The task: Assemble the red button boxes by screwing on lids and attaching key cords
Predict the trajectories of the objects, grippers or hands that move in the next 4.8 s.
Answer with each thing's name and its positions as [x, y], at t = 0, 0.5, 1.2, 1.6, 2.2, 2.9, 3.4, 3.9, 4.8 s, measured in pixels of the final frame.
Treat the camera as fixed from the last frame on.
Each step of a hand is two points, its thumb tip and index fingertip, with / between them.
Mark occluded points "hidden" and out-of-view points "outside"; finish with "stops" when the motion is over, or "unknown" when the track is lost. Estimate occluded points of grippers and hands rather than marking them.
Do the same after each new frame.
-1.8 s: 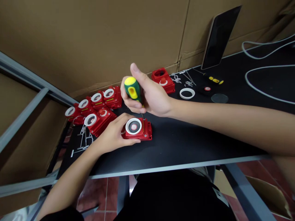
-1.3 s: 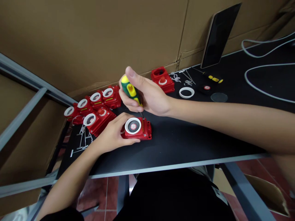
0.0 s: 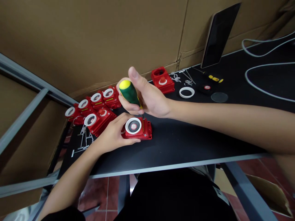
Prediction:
green and yellow screwdriver: [132, 97] [132, 98] [132, 98] [133, 97] [133, 98] [133, 95] [135, 91] [148, 98] [178, 82]
red button box with white ring: [138, 128] [138, 129] [138, 128] [138, 128] [138, 128] [138, 128] [138, 128] [142, 127] [144, 130]
left hand: [142, 142]/[139, 120] [142, 141]/[140, 119] [142, 141]/[141, 117] [142, 141]/[140, 118] [142, 141]/[140, 118] [142, 140]/[138, 121] [142, 140]/[138, 120] [145, 141]/[140, 120] [154, 138]/[147, 119]
right hand: [123, 57]/[124, 98] [123, 63]/[124, 96] [122, 62]/[122, 104] [121, 64]/[122, 99] [123, 69]/[124, 101] [132, 62]/[127, 99] [119, 86]/[127, 95] [139, 114]/[145, 112] [159, 103]/[162, 94]

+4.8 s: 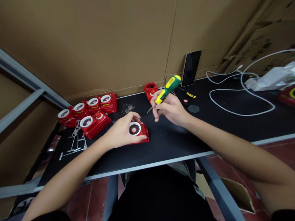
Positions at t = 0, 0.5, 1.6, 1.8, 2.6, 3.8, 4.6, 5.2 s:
green and yellow screwdriver: [164, 94] [155, 126] [180, 92] [188, 80] [160, 105] [134, 109] [135, 105] [137, 107]
red button box with white ring: [138, 131] [139, 132] [140, 132] [140, 132] [139, 129] [137, 123] stops
left hand: [146, 138]/[140, 122] [146, 141]/[136, 127] [147, 140]/[141, 126] [147, 139]/[141, 126] [144, 138]/[139, 122] [141, 130]/[136, 117] [138, 129]/[135, 114] [139, 128]/[138, 115]
right hand: [151, 108]/[153, 102] [142, 125]/[144, 125] [179, 96]/[175, 94] [174, 83]/[178, 87] [150, 110]/[156, 85] [130, 117]/[127, 107] [132, 104]/[137, 102] [128, 113]/[139, 106]

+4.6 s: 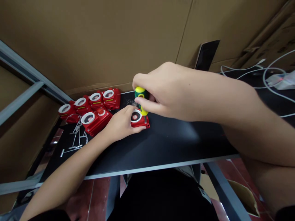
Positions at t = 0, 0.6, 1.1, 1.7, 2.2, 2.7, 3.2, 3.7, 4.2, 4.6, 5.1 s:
left hand: [143, 127]/[140, 112] [144, 126]/[142, 112] [144, 124]/[144, 120] [142, 128]/[140, 108] [142, 128]/[140, 110] stops
right hand: [139, 100]/[144, 98] [134, 111]/[146, 103] [135, 115]/[146, 107] [130, 103]/[142, 100] [130, 91]/[143, 95] [125, 104]/[141, 98] [136, 104]/[140, 100] [144, 100]/[134, 97] [154, 98]/[130, 101] [141, 105]/[138, 102] [130, 99]/[136, 95]

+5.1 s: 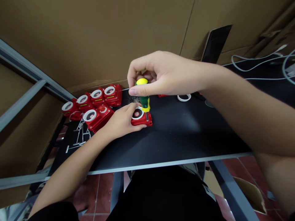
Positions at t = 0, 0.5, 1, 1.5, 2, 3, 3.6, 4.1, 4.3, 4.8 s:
right hand: [128, 95]/[135, 91] [138, 101]/[124, 81] [128, 103]/[136, 102] [134, 105]/[131, 93] [131, 94]/[138, 97] [143, 92]/[131, 99] [138, 98]/[135, 93] [149, 85]/[128, 91] [147, 94]/[131, 95] [138, 103]/[133, 92]

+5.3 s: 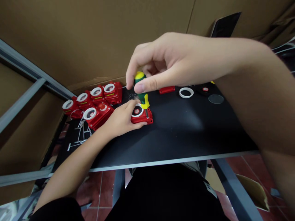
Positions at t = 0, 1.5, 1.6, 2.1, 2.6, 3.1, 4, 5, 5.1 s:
right hand: [133, 91]/[128, 92] [130, 93]/[128, 85] [132, 92]/[129, 84] [143, 88]/[125, 91] [135, 93]/[131, 87] [140, 88]/[124, 86] [134, 96]/[124, 84] [132, 102]/[126, 91] [134, 101]/[126, 90]

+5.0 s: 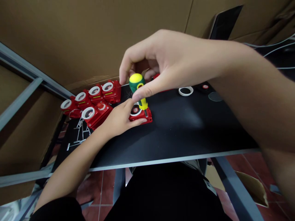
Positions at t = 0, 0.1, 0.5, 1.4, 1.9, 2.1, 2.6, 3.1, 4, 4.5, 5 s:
green and yellow screwdriver: [140, 94] [139, 94] [135, 96] [164, 84] [167, 83] [180, 75] [160, 117] [200, 68] [196, 72] [199, 68] hidden
left hand: [145, 119]/[140, 102] [145, 119]/[140, 102] [145, 120]/[141, 103] [145, 114]/[144, 109] [143, 112]/[144, 114] [144, 112]/[144, 115] [150, 121]/[147, 122] [136, 112]/[140, 102] [125, 112]/[134, 98] [130, 121]/[143, 104] [143, 125]/[142, 104]
right hand: [130, 101]/[123, 89] [132, 100]/[123, 89] [132, 91]/[109, 90] [173, 68]/[176, 62] [178, 63]/[180, 59] [189, 54]/[191, 50] [140, 131]/[151, 125] [183, 72]/[182, 74] [191, 77]/[188, 76] [194, 73]/[189, 71] unknown

